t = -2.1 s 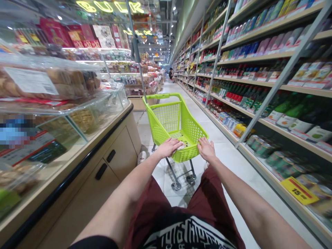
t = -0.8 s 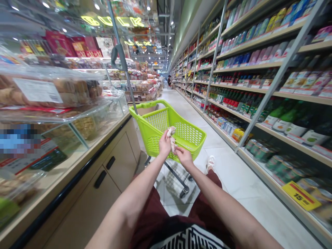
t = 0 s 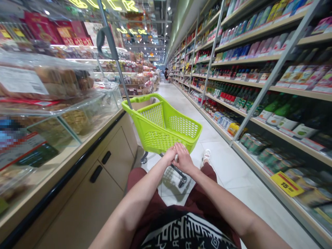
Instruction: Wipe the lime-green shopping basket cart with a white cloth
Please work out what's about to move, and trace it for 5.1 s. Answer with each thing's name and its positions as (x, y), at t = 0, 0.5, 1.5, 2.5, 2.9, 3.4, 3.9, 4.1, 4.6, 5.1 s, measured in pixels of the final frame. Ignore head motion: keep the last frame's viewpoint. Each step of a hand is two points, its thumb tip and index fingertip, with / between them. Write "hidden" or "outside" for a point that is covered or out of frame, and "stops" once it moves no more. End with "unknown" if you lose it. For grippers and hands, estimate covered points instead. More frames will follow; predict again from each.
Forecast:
white cloth: (176, 156) (189, 141) (182, 142) (177, 144) (175, 144) (169, 140) (168, 133) (171, 144) (169, 138) (185, 140)
left hand: (180, 148)/(181, 147) (177, 154)/(176, 145) (172, 160)/(173, 148) (165, 151)/(166, 140) (162, 152)/(162, 141) (158, 152)/(160, 141) (159, 151)/(161, 139) (160, 150)/(161, 139) (158, 148)/(159, 137) (167, 140)/(169, 130)
right hand: (175, 159)/(174, 145) (187, 151)/(181, 145) (181, 152)/(176, 146) (177, 152)/(172, 148) (173, 152)/(169, 149) (168, 148)/(165, 145) (167, 143)/(163, 140) (169, 151)/(166, 149) (168, 146)/(163, 142) (189, 142)/(187, 136)

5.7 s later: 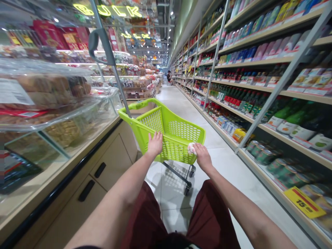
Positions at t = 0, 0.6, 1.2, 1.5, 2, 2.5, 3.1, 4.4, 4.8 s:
white cloth: (192, 148) (183, 138) (181, 139) (163, 134) (154, 131) (143, 129) (137, 143) (171, 141) (177, 149)
left hand: (160, 144)/(164, 134) (154, 139)/(156, 129) (152, 139)/(155, 129) (144, 136)/(146, 126) (136, 135)/(136, 123) (126, 144)/(124, 130) (130, 155)/(131, 142) (160, 152)/(162, 141) (170, 156)/(171, 145)
right hand: (196, 151)/(193, 145) (186, 139)/(184, 134) (186, 142)/(179, 137) (168, 139)/(163, 132) (158, 134)/(153, 128) (145, 132)/(140, 128) (141, 147)/(136, 145) (173, 147)/(169, 143) (180, 155)/(176, 150)

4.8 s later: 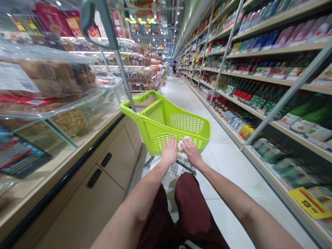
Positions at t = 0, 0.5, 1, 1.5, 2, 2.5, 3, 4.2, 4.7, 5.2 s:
white cloth: (183, 144) (195, 149) (197, 152) (187, 146) (177, 143) (173, 142) (164, 134) (143, 121) (157, 125) (183, 131)
left hand: (175, 150)/(177, 139) (184, 154)/(187, 143) (188, 154)/(190, 143) (176, 150)/(178, 139) (165, 147)/(168, 136) (159, 145)/(161, 134) (152, 145)/(153, 134) (139, 137)/(138, 126) (145, 126)/(148, 116) (151, 132)/(153, 121)
right hand: (185, 150)/(181, 144) (198, 153)/(194, 147) (201, 156)/(197, 149) (188, 151)/(184, 146) (178, 148)/(175, 144) (173, 147)/(169, 143) (166, 140)/(161, 137) (145, 128)/(140, 123) (163, 129)/(158, 123) (188, 134)/(185, 128)

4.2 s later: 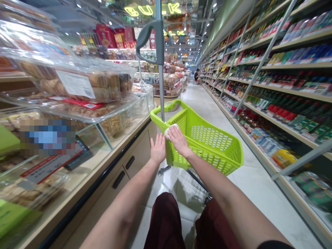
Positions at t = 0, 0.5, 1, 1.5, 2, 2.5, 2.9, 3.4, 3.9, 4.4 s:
lime-green shopping cart: (194, 140) (194, 140) (199, 142) (205, 143) stops
white cloth: (170, 131) (183, 138) (209, 148) (184, 134) (177, 150) (179, 146) (177, 147) (172, 134) (174, 134) (172, 137)
left hand: (164, 148)/(164, 136) (172, 137)/(175, 127) (177, 145)/(181, 133) (168, 152)/(169, 137) (173, 156)/(170, 144) (180, 150)/(178, 145) (176, 148)/(179, 143) (167, 154)/(163, 140) (164, 156)/(164, 140) (162, 158)/(163, 143)
right hand: (171, 139)/(167, 133) (189, 143)/(185, 136) (216, 153)/(212, 145) (189, 138)/(185, 129) (182, 155)/(177, 147) (184, 155)/(178, 145) (176, 160)/(173, 146) (174, 145)/(167, 140) (175, 146)/(169, 140) (175, 149)/(168, 143)

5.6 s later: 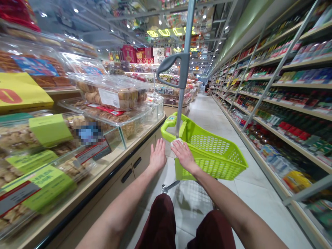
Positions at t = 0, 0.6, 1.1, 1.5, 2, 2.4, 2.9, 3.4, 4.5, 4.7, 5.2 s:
white cloth: (175, 142) (177, 144) (176, 141) (178, 154) (175, 145) (178, 89) (178, 105) (176, 124) (176, 132) (179, 111) (178, 113)
left hand: (163, 156)/(164, 142) (163, 158)/(167, 145) (163, 158)/(167, 145) (164, 162)/(168, 149) (165, 151)/(168, 137) (171, 128)/(170, 112) (170, 130)/(168, 115) (170, 134)/(169, 120) unknown
right hand: (177, 154)/(171, 148) (179, 154)/(173, 150) (177, 152)/(171, 146) (179, 163)/(174, 159) (178, 153)/(172, 147) (176, 101)/(170, 94) (178, 117)/(172, 112) (178, 134)/(172, 131) (177, 141)/(172, 138) (179, 122)/(173, 117) (178, 125)/(172, 120)

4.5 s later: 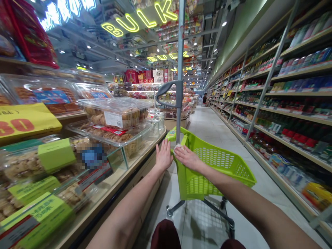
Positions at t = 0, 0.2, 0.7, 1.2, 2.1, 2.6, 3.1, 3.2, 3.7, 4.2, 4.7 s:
lime-green shopping cart: (206, 167) (206, 167) (206, 167) (206, 167) (209, 163) (204, 158) (198, 155) (198, 155) (194, 153) (194, 152) (199, 154)
white cloth: (177, 149) (179, 128) (178, 130) (179, 153) (198, 162) (201, 161) (203, 155) (208, 157) (205, 153) (197, 150) (197, 147)
right hand: (180, 158)/(174, 155) (180, 139)/(173, 134) (179, 142)/(173, 137) (181, 160)/(176, 154) (200, 170)/(198, 156) (202, 162)/(197, 154) (206, 158)/(202, 152) (210, 157)/(205, 153) (203, 158)/(202, 151) (199, 157)/(196, 148) (197, 157)/(197, 143)

